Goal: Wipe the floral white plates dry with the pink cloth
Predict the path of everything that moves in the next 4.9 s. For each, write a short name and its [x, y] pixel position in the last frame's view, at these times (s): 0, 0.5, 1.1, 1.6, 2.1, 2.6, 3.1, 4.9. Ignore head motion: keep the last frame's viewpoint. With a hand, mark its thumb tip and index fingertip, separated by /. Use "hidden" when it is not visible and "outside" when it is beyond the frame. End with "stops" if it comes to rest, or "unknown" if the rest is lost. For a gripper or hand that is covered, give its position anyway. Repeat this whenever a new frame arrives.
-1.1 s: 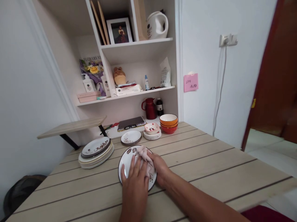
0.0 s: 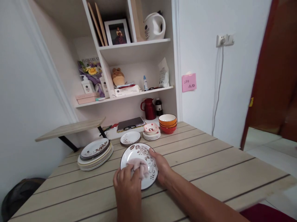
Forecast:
white floral plate with dark rim: [139, 166] [136, 175] [133, 179] [137, 166] [137, 170] [137, 169] [140, 161] [141, 161]
pink cloth: [139, 167] [129, 162] [138, 166] [147, 164] [134, 158] [139, 160] [148, 162] [145, 163]
left hand: [134, 175]/[140, 168] [125, 172]/[127, 163] [131, 174]/[136, 165] [139, 178]/[146, 168] [132, 172]/[133, 160] [134, 174]/[136, 160] [142, 175]/[148, 166] [132, 175]/[143, 165]
right hand: [148, 149]/[143, 152] [143, 154]/[138, 157] [140, 155]/[135, 158] [147, 149]/[142, 152] [146, 151]/[141, 154] [146, 150]/[141, 153] [151, 146]/[142, 150] [151, 146]/[142, 150]

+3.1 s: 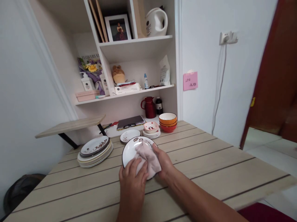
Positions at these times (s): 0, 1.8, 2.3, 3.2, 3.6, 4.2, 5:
pink cloth: [148, 160] [145, 161] [144, 163] [142, 156] [150, 163] [143, 160] [146, 163]
left hand: [142, 173]/[148, 163] [132, 172]/[143, 163] [144, 170]/[151, 160] [139, 155]/[140, 149] [148, 166]/[151, 155] [136, 160]/[141, 152] [142, 163]/[146, 155]

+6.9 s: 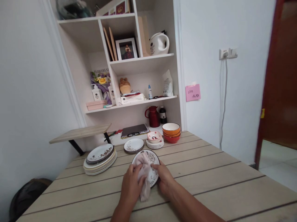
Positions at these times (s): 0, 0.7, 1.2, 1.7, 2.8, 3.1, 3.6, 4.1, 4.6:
left hand: [141, 175]/[142, 166] [139, 175]/[140, 166] [144, 182]/[147, 170] [141, 178]/[143, 167] [142, 176]/[144, 166] [144, 180]/[146, 169] [143, 178]/[145, 167] stops

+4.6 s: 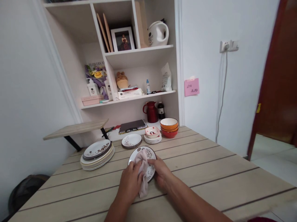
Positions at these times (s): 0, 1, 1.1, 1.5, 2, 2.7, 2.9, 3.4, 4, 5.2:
pink cloth: [142, 171] [141, 171] [141, 171] [141, 171] [138, 172] [141, 171] [141, 171] [141, 172] [141, 171] [123, 164]
left hand: [141, 172]/[142, 163] [139, 173]/[140, 163] [138, 173]/[140, 163] [139, 173]/[140, 163] [136, 173]/[136, 164] [139, 173]/[140, 164] [139, 173]/[140, 164] [140, 172]/[141, 164] [140, 172]/[141, 164] [122, 162]/[118, 159]

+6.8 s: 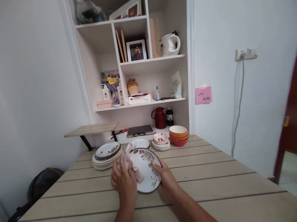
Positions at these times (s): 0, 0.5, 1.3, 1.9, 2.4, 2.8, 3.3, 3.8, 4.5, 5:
white floral plate with dark rim: [145, 170] [146, 174] [156, 162] [159, 155] [149, 169] [150, 171] [154, 165] [156, 163] [159, 159] [161, 155]
pink cloth: [131, 163] [135, 177] [142, 158] [147, 150] [136, 168] [136, 172] [142, 163] [143, 164] [146, 166] [138, 173]
left hand: [129, 167]/[121, 157] [132, 166]/[128, 158] [152, 172]/[158, 181] [140, 172]/[144, 178] [138, 166]/[131, 157] [139, 167]/[140, 162] [146, 168]/[149, 182] [150, 171]/[149, 192] [154, 182]/[155, 181] [127, 168]/[132, 176]
right hand: [152, 162]/[148, 155] [152, 162]/[149, 157] [161, 157]/[160, 155] [165, 152]/[163, 148] [156, 159]/[154, 154] [156, 160]/[154, 154] [159, 159]/[160, 156] [161, 157]/[160, 155] [165, 155]/[163, 153] [167, 154]/[165, 149]

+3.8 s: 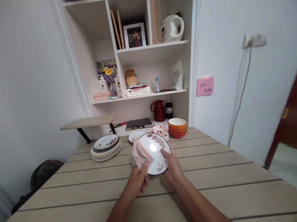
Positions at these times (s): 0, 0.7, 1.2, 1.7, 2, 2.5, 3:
white floral plate with dark rim: [154, 154] [157, 150] [159, 147] [166, 144] stops
pink cloth: [141, 155] [144, 158] [136, 164] [144, 166] [145, 165] [140, 166] [149, 183]
left hand: [148, 162]/[147, 181] [152, 173]/[153, 171] [124, 160]/[129, 167] [138, 163]/[139, 157] [143, 176]/[146, 167] [131, 164]/[132, 167] [133, 186]/[138, 184]
right hand: [159, 149]/[158, 146] [163, 147]/[161, 144] [166, 145]/[163, 141] [172, 145]/[170, 140] stops

